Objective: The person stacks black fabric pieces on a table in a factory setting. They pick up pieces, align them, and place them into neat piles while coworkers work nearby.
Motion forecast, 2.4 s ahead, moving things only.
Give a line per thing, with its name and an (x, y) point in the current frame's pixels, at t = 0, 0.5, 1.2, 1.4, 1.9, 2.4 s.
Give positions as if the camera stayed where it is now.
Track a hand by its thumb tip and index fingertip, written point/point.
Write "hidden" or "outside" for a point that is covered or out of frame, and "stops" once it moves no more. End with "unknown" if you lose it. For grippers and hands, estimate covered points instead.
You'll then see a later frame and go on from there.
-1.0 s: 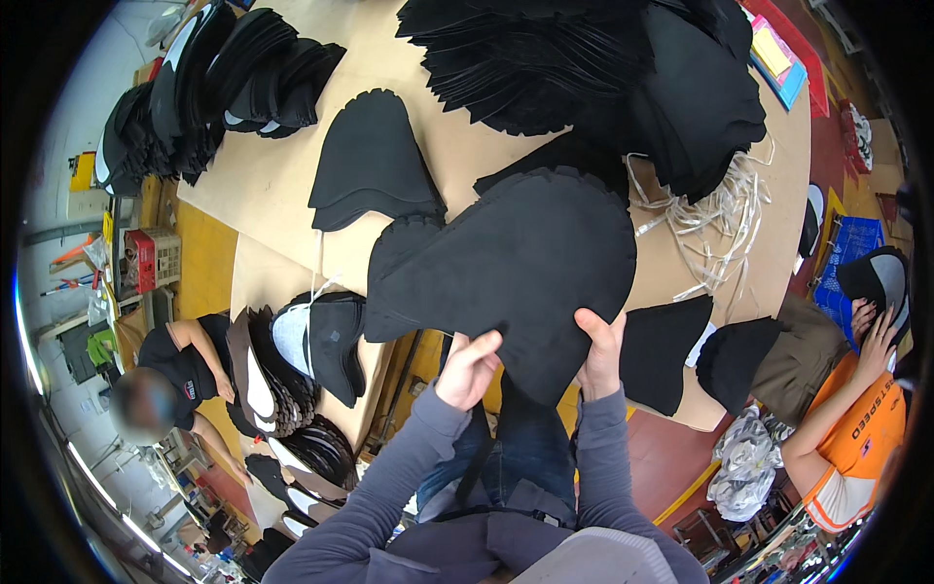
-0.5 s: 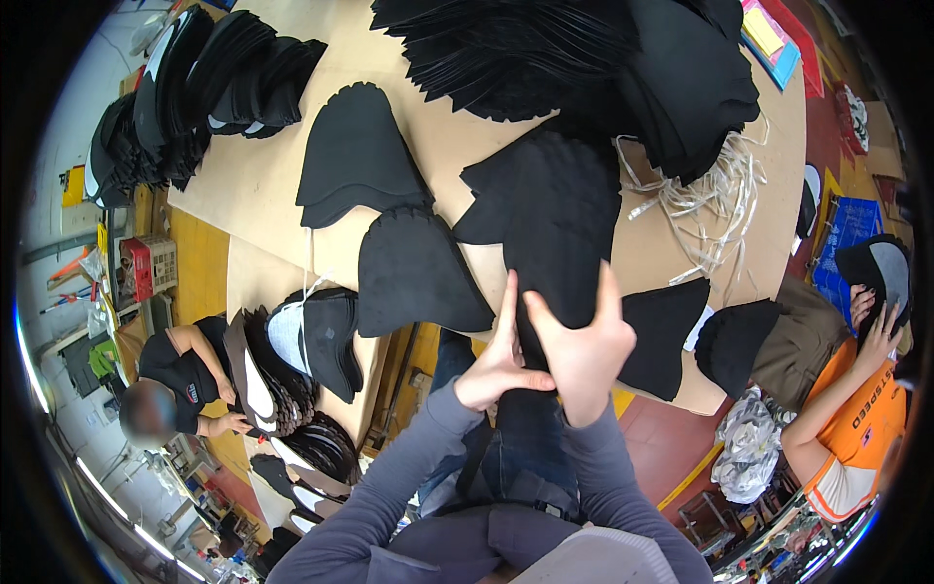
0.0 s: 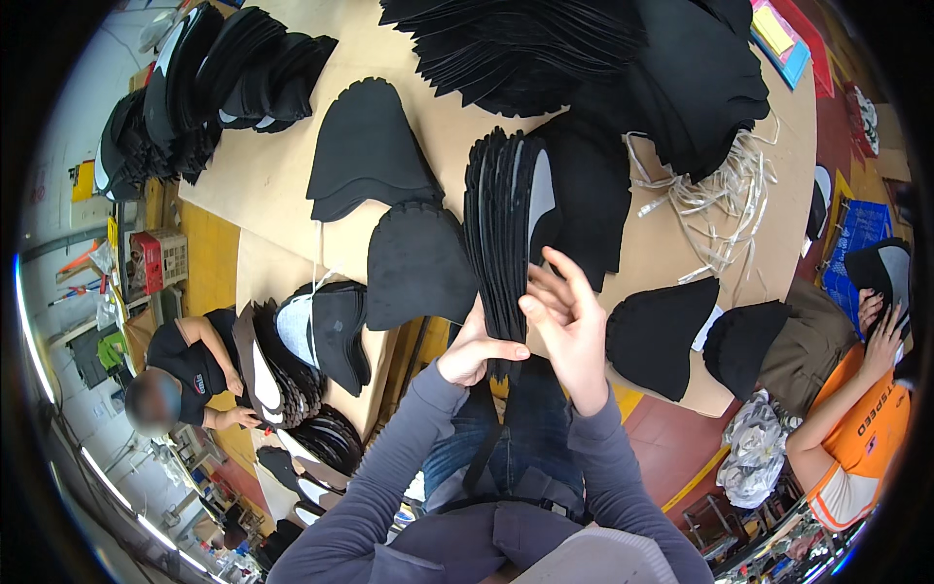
stack of black fabric pieces: (508, 234) (512, 242) (528, 244) (534, 245) (540, 248) (542, 249)
right hand: (520, 304)/(547, 251) (539, 296)/(570, 239) (565, 290)/(577, 262) (554, 289)/(564, 265) (572, 299)/(583, 262) (556, 294)/(573, 270)

